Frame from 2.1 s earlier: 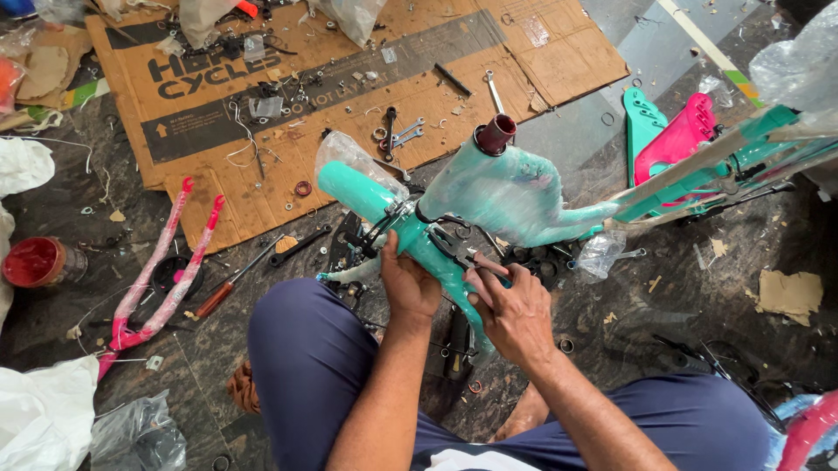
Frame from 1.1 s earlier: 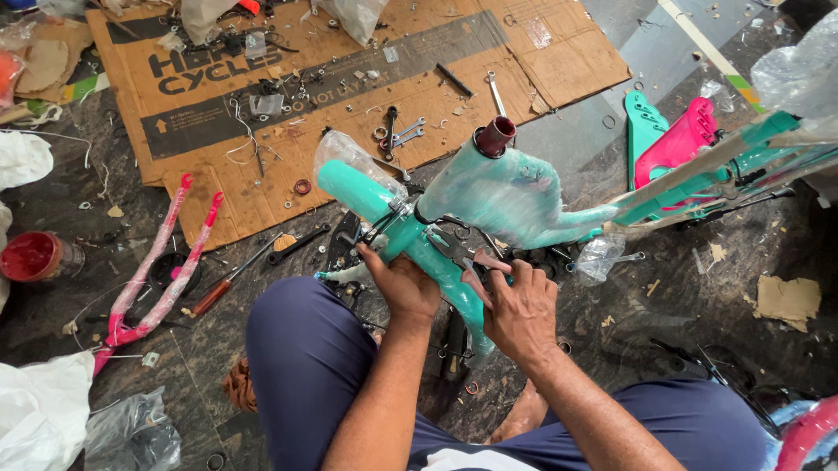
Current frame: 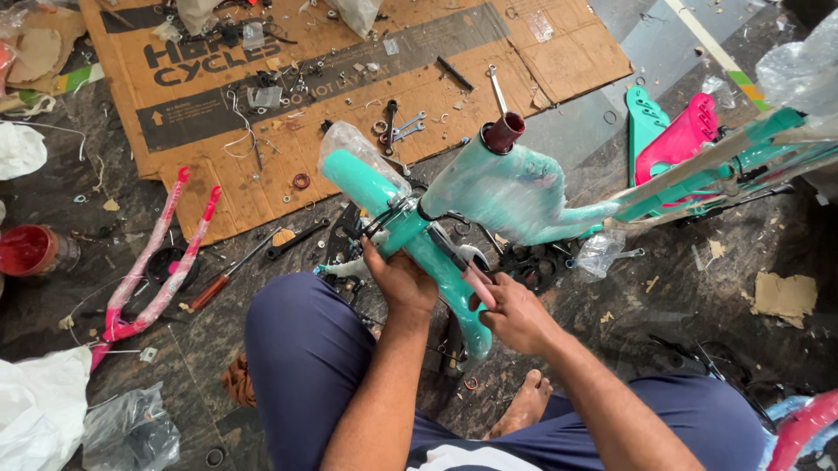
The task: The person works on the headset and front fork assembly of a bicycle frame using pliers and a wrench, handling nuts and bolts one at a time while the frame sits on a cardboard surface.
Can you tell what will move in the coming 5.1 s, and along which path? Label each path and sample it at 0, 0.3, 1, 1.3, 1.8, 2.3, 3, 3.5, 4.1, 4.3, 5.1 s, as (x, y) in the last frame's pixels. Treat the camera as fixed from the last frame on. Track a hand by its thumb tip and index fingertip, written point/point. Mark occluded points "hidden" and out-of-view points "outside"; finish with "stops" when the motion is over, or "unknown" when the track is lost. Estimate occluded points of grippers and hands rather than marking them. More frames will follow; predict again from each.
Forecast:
pink-handled pliers: (465, 268) (467, 261) (467, 260) (466, 265) (469, 264) (478, 259) (466, 266) (463, 268) (512, 277) (519, 302) (490, 357)
teal bicycle frame with fork and mudguard: (498, 192) (498, 190) (496, 188) (497, 188) (499, 186) (497, 186) (498, 186) (502, 186) (493, 178) (484, 179) (473, 197)
left hand: (364, 244)/(407, 219) (364, 240)/(407, 219) (364, 238)/(406, 215) (363, 237)/(406, 215) (365, 238)/(408, 215) (365, 238)/(408, 217) (365, 238)/(405, 214) (368, 236)/(409, 215) (369, 237)/(406, 218) (361, 241)/(405, 226) (283, 244)/(276, 248)
right hand: (481, 318)/(469, 302) (491, 311)/(487, 292) (480, 301)/(488, 277) (482, 321)/(476, 304) (486, 323)/(480, 303) (471, 277)/(491, 254) (466, 284)/(482, 258) (470, 295)/(490, 267) (504, 313)/(517, 290) (508, 330)/(518, 328) (496, 312)/(503, 313)

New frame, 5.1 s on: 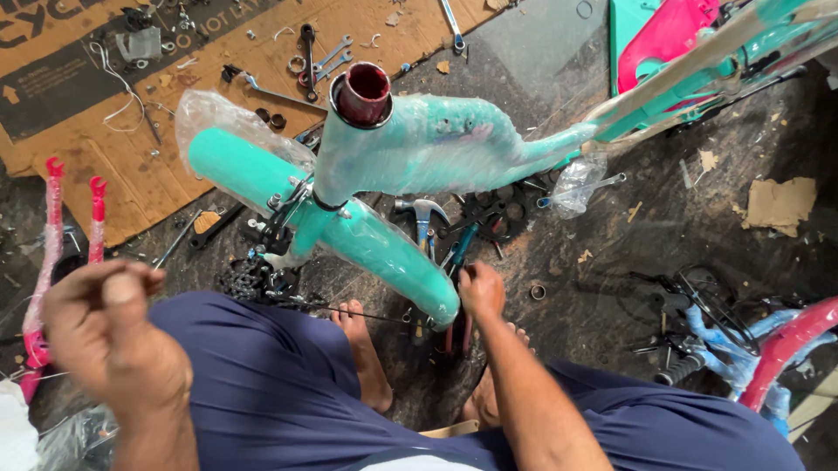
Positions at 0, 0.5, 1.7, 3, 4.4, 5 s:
long silver wrench: hidden hidden (364, 300) (478, 131) (377, 248) (354, 286)
teal bicycle frame with fork and mudguard: (426, 144) (439, 178) (476, 131) (464, 132) (474, 122) (480, 123)
left hand: (118, 282)/(115, 285) (226, 213)/(239, 192) (227, 168)/(264, 192) (297, 190)/(308, 208) (289, 197)/(307, 213) (286, 196)/(305, 219)
right hand: (462, 272)/(470, 271) (430, 265)/(440, 254) (367, 246)/(394, 200) (493, 93)/(482, 81) (369, 245)/(382, 228) (349, 215)/(365, 190)

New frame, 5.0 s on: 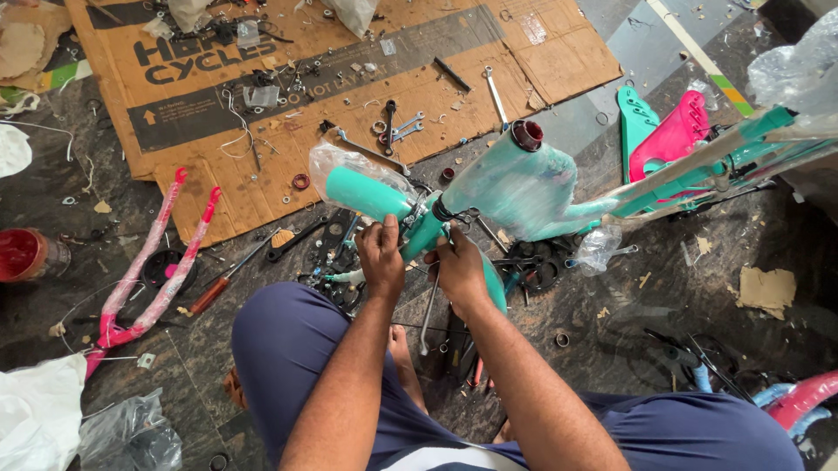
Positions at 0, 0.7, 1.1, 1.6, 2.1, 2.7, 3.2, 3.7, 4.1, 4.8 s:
long silver wrench: (431, 301) (476, 263) (477, 300) (448, 269) (439, 309) (444, 274) (463, 286) (486, 339) (505, 382) (505, 382)
left hand: (391, 217)/(395, 241) (393, 217)/(400, 229) (394, 217)/(401, 231) (396, 221)/(403, 234) (396, 217)/(402, 231) (394, 218)/(400, 235) (395, 221)/(401, 232) (394, 223)/(372, 220) (374, 246)/(351, 233) (347, 232)/(353, 233)
right hand: (439, 238)/(446, 222) (468, 250)/(459, 243) (457, 260)/(453, 245) (437, 271)/(463, 240) (438, 265)/(459, 231) (436, 270)/(465, 238) (451, 258)/(451, 234) (438, 374)/(427, 329) (447, 389)/(444, 377) (547, 364)/(555, 342)

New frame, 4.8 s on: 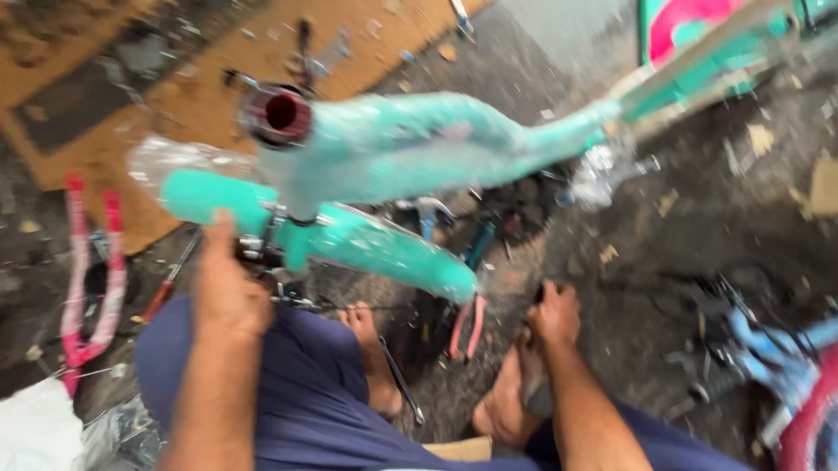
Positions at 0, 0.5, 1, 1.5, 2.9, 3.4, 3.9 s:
teal bicycle frame with fork and mudguard: (399, 147) (445, 139) (444, 144) (450, 126) (425, 128) stops
dark metal bearing ring: (543, 292) (525, 263) (455, 153) (273, 81) (281, 99) stops
maroon threaded headset ring: (220, 137) (220, 137) (220, 137) (220, 137) (220, 137) (253, 146) hidden
left hand: (218, 213)/(237, 208) (293, 192)/(295, 185) (291, 195)/(298, 190) (328, 195)/(315, 182) (99, 261)/(89, 248) (266, 162)/(248, 142) (257, 141)/(251, 135)
right hand: (533, 308)/(543, 283) (528, 279)/(534, 266) (467, 169)/(478, 111) (356, 98)/outside (595, 293)/(622, 238) unknown

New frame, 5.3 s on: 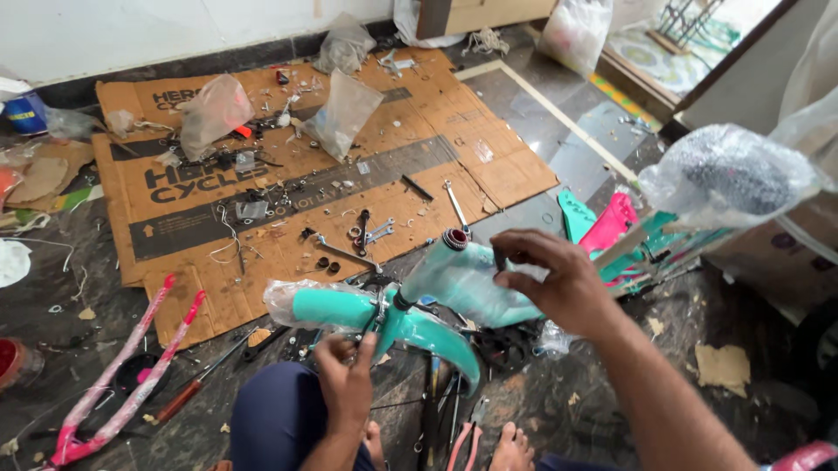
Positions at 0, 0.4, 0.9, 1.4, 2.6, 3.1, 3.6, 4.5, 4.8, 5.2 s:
maroon threaded headset ring: (500, 258) (492, 224) (479, 220) (468, 225) (466, 223) (463, 231) (459, 234) (467, 218) (463, 223) (463, 228)
left hand: (378, 337)/(357, 336) (355, 325)/(352, 318) (346, 316)/(346, 329) (348, 316)/(348, 328) (349, 315)/(350, 328) (348, 312)/(354, 318) (347, 320)/(353, 318) (350, 305)/(353, 318) (352, 306)/(352, 317) (353, 310)/(353, 325)
right hand: (496, 284)/(492, 243) (493, 246)/(487, 217) (484, 243)/(467, 209) (469, 245)/(448, 214) (451, 243)/(467, 221) (479, 238)/(457, 223) (460, 234)/(472, 221) (464, 233)/(457, 207) (455, 224)/(467, 209) (452, 225)/(473, 216)

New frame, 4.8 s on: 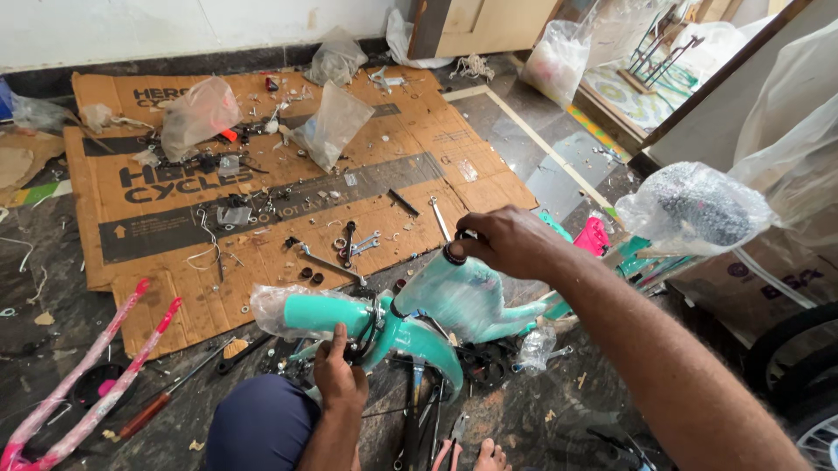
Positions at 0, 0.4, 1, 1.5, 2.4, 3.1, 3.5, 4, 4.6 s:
right hand: (453, 250)/(464, 236) (450, 251)/(469, 243) (462, 236)/(463, 219) (465, 236)/(465, 219) (447, 273)/(445, 225) (442, 258)/(483, 254) (434, 270)/(445, 239) (446, 262)/(450, 226) (452, 263)/(456, 231)

